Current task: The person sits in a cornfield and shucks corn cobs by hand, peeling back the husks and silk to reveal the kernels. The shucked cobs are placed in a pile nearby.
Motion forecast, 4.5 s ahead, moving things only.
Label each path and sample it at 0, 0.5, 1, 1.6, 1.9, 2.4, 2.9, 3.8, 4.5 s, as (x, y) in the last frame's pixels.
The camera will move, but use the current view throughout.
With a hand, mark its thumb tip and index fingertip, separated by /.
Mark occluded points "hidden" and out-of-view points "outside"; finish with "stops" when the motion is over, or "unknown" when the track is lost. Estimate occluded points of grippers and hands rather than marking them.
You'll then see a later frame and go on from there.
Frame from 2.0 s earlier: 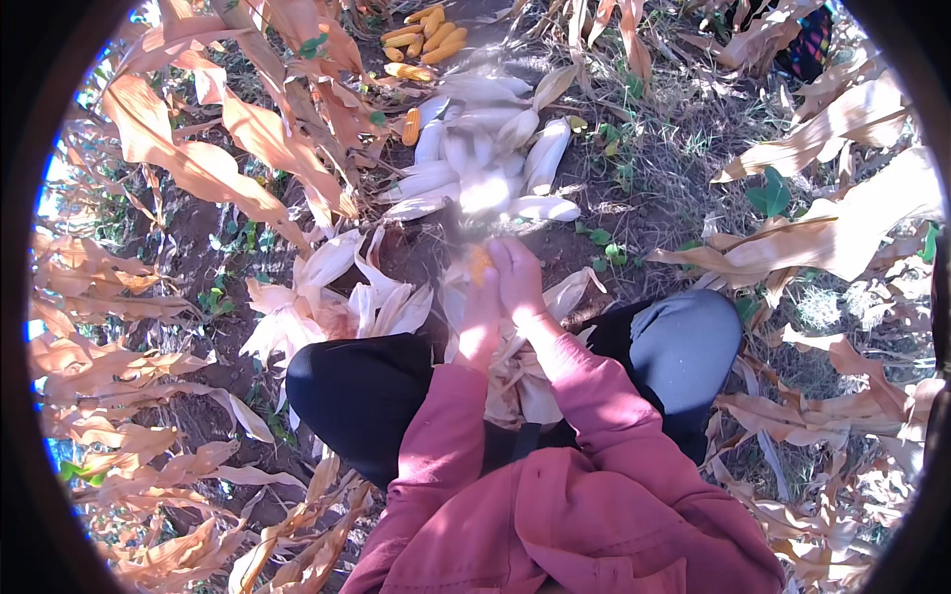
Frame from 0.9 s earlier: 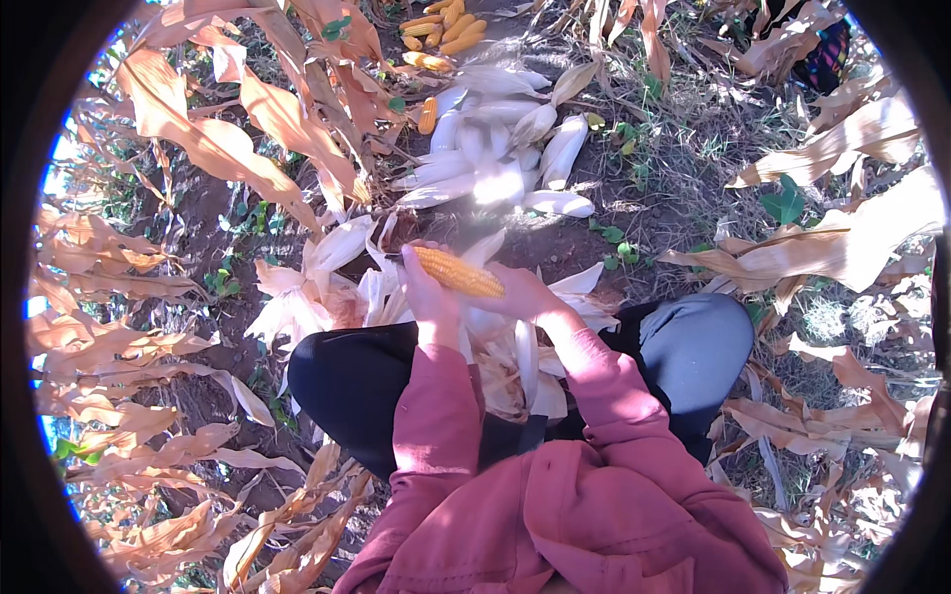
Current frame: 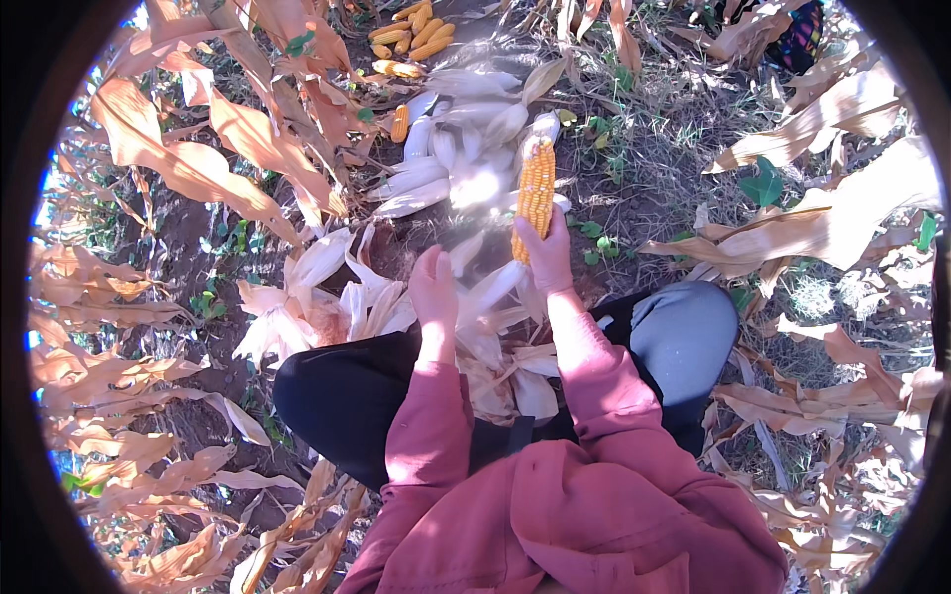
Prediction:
ear of corn: (535, 196) (471, 229) (460, 242) (477, 211) (533, 192) (467, 239) (453, 285) (471, 314) (505, 312)
bunch of corn husks: (490, 294) (481, 329) (475, 332) (469, 317) (439, 296) (343, 271) (366, 249) (449, 222) (247, 348)
left hand: (443, 259)/(429, 247) (440, 245)/(437, 231) (424, 241)/(410, 231) (423, 241)/(423, 242) (484, 254)/(506, 277) (383, 248)/(401, 232) (412, 255)/(413, 249) (456, 257)/(455, 268) (254, 329)/(266, 307)
right hand: (517, 221)/(529, 202) (471, 265)/(473, 232) (457, 283)/(459, 241) (468, 254)/(479, 222) (519, 216)/(523, 195) (524, 222)/(511, 217) (471, 311)/(466, 284) (476, 325)/(471, 297) (489, 327)/(493, 325)

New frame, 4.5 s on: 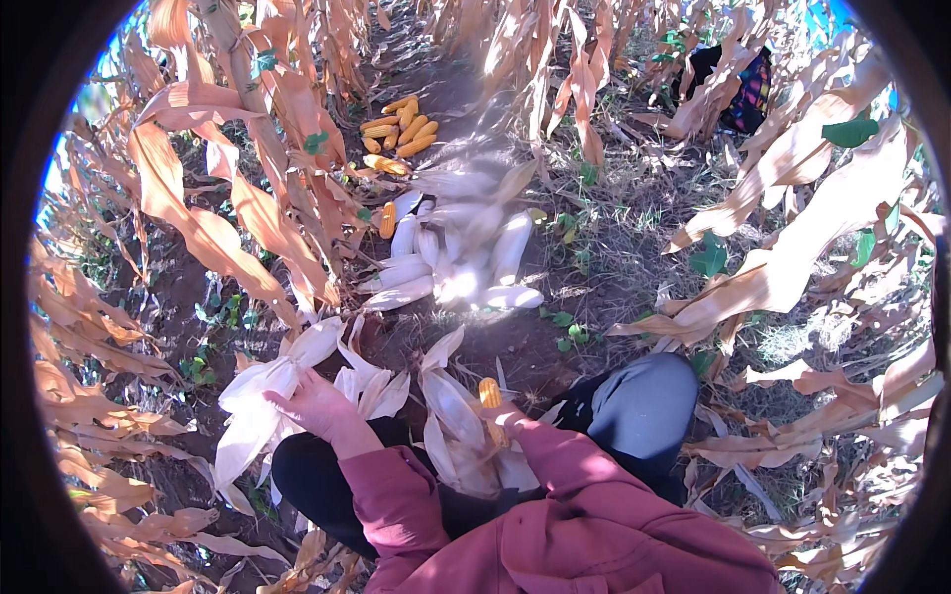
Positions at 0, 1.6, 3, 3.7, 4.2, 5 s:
ear of corn: (490, 396) hidden (420, 165) stops
ear of corn: (508, 297) (493, 334) (466, 333) (472, 341) (442, 361) (434, 365)
left hand: (266, 392)/(274, 375) (402, 352)/(404, 346) (477, 352)/(479, 353) (371, 344)/(355, 351) (410, 340)/(429, 337) (397, 342)/(418, 341)
right hand: (476, 411)/(480, 409) (500, 362)/(516, 351) (483, 350)/(460, 354) (488, 336)/(474, 343) (458, 347)/(435, 357) (439, 372)/(430, 370)

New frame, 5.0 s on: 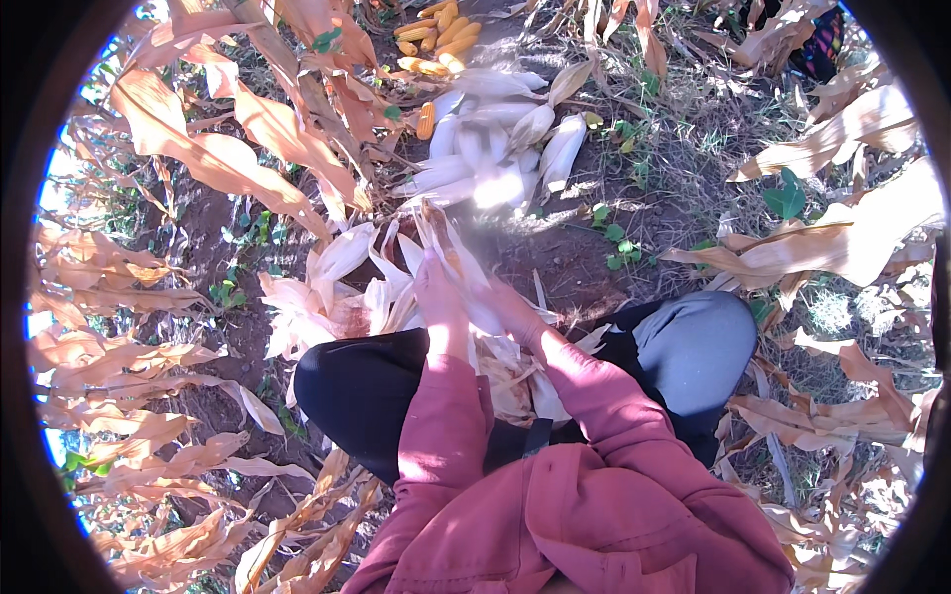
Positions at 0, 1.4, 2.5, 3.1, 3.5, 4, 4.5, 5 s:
ear of corn: (465, 279) (496, 263) (560, 249) (548, 246) (554, 263) (518, 223) (467, 262) (467, 216)
left hand: (425, 253)/(449, 252) (431, 269)/(447, 268) (523, 285)/(496, 270) (532, 294)/(523, 293) (526, 311)/(519, 317) (519, 281)/(523, 282) (482, 268)/(499, 268) (477, 259)/(488, 261)
right hand: (471, 286)/(463, 283) (490, 262)/(486, 264) (581, 223)/(570, 224) (580, 207)/(563, 213) (591, 211)/(579, 217) (549, 244)/(538, 252) (540, 223)/(531, 236) (532, 245)/(527, 262)

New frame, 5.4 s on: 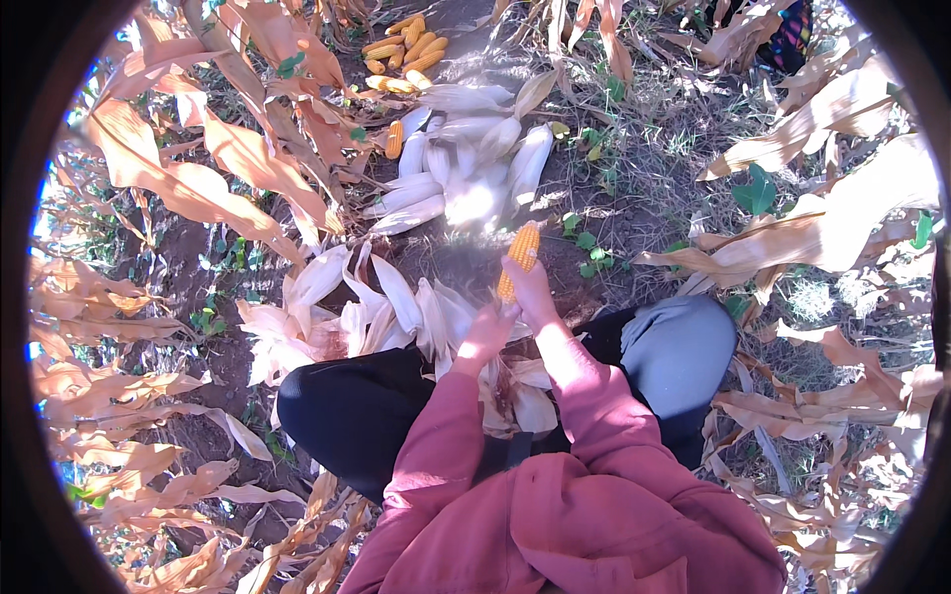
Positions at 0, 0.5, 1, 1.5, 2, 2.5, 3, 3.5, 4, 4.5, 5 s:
ear of corn: (519, 260) (524, 275) (515, 314) (514, 324) outside hidden hidden hidden hidden hidden hidden
ear of corn: hidden hidden hidden hidden hidden hidden hidden (484, 207) (440, 238) (430, 284) (417, 293)
bunch of corn husks: (487, 334) (501, 333) (259, 342) hidden hidden hidden hidden hidden hidden hidden hidden
left hand: (513, 308)/(503, 306) (528, 313)/(523, 308) (272, 313)/(229, 314) (353, 320)/(315, 296) (416, 326)/(389, 294) (343, 310)/(377, 283) (379, 302)/(392, 287) (395, 299)/(401, 291) (405, 289)/(404, 280) (372, 275)/(387, 279) (368, 287)/(374, 283)
right hand: (502, 259)/(506, 259) (512, 275)/(512, 281) (499, 320)/(505, 325) (498, 319)/(504, 326) (472, 59)/(472, 62) (380, 314)/(371, 289) (478, 284)/(485, 280) (477, 215)/(491, 212) (451, 275)/(465, 255) (480, 311)/(483, 275) (436, 343)/(455, 306)

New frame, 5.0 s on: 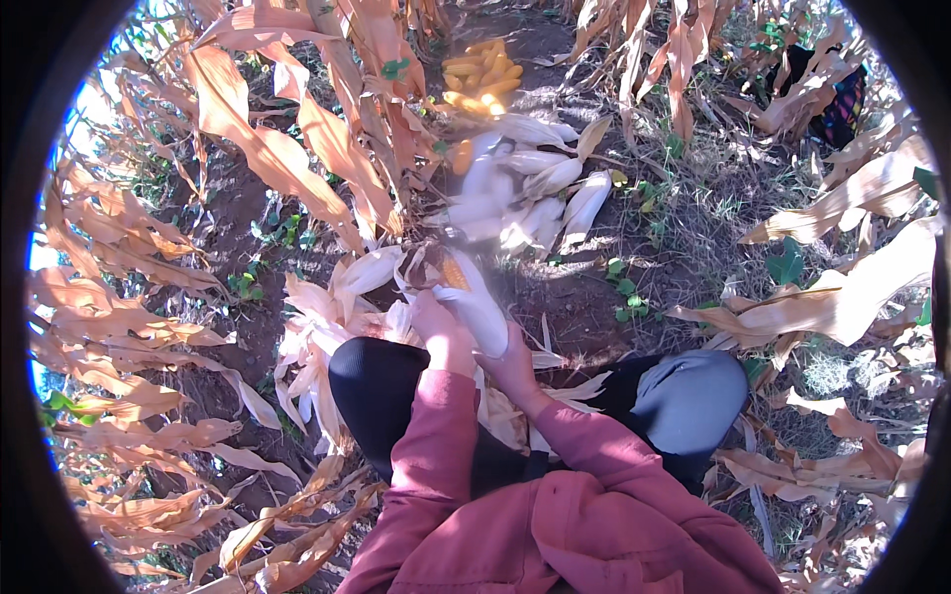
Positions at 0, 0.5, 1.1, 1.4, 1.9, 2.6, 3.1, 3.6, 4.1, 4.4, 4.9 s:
ear of corn: (473, 301) (511, 285) (592, 303) (583, 268) (516, 328) (512, 293) (609, 273) (513, 291) (488, 299) (511, 328) (507, 336)
bunch of corn husks: hidden hidden (550, 361) (546, 365) (565, 388) (517, 324) (485, 281) (443, 279) (385, 251) (385, 267) (379, 290)
left hand: (429, 285)/(436, 283) (499, 300)/(512, 298) (553, 378)/(545, 391) (543, 383)/(541, 340) (477, 267)/(478, 276) (455, 274)/(472, 279) (391, 288)/(409, 286) (467, 273)/(505, 267) (451, 276)/(464, 273) (428, 274)/(442, 271) (408, 283)/(422, 291)
right hand: (479, 351)/(503, 321) (527, 309)/(499, 308) (594, 291)/(580, 300) (570, 273)/(580, 268) (515, 332)/(501, 325) (507, 299)/(506, 286) (647, 267)/(631, 255) (544, 311)/(527, 269) (499, 332)/(504, 311) (524, 347)/(512, 330) (517, 348)/(504, 338)

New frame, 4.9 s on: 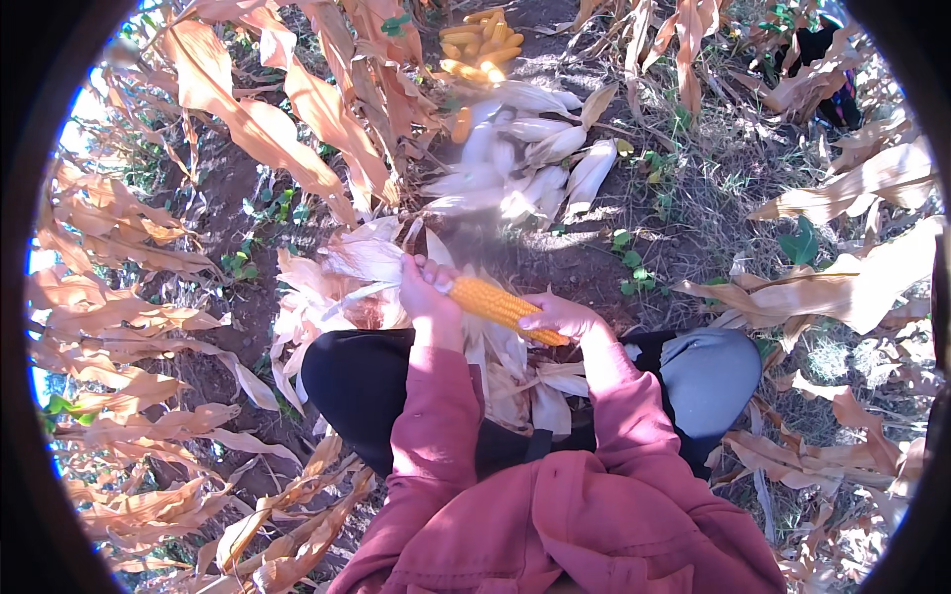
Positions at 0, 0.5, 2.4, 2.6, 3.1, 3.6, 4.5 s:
ear of corn: (508, 310) (524, 321) (530, 42) stops
ear of corn in pale husk: hidden (551, 192) (555, 207) (549, 182) (494, 239) (498, 271) (468, 264)
bunch of corn husks: (371, 264) (304, 308) hidden hidden hidden hidden hidden
left hand: (403, 256)/(417, 265) (304, 284)/(329, 263) (444, 262)/(448, 257) (485, 273)/(480, 267) (509, 255)/(483, 229) (479, 255)/(485, 245) (466, 255)/(485, 248)
right hand: (520, 324)/(505, 312) (518, 333)/(524, 331) (580, 210)/(580, 213) (575, 182)/(571, 183) (544, 221)/(534, 244) (522, 275)/(521, 269) (530, 260)/(525, 252)

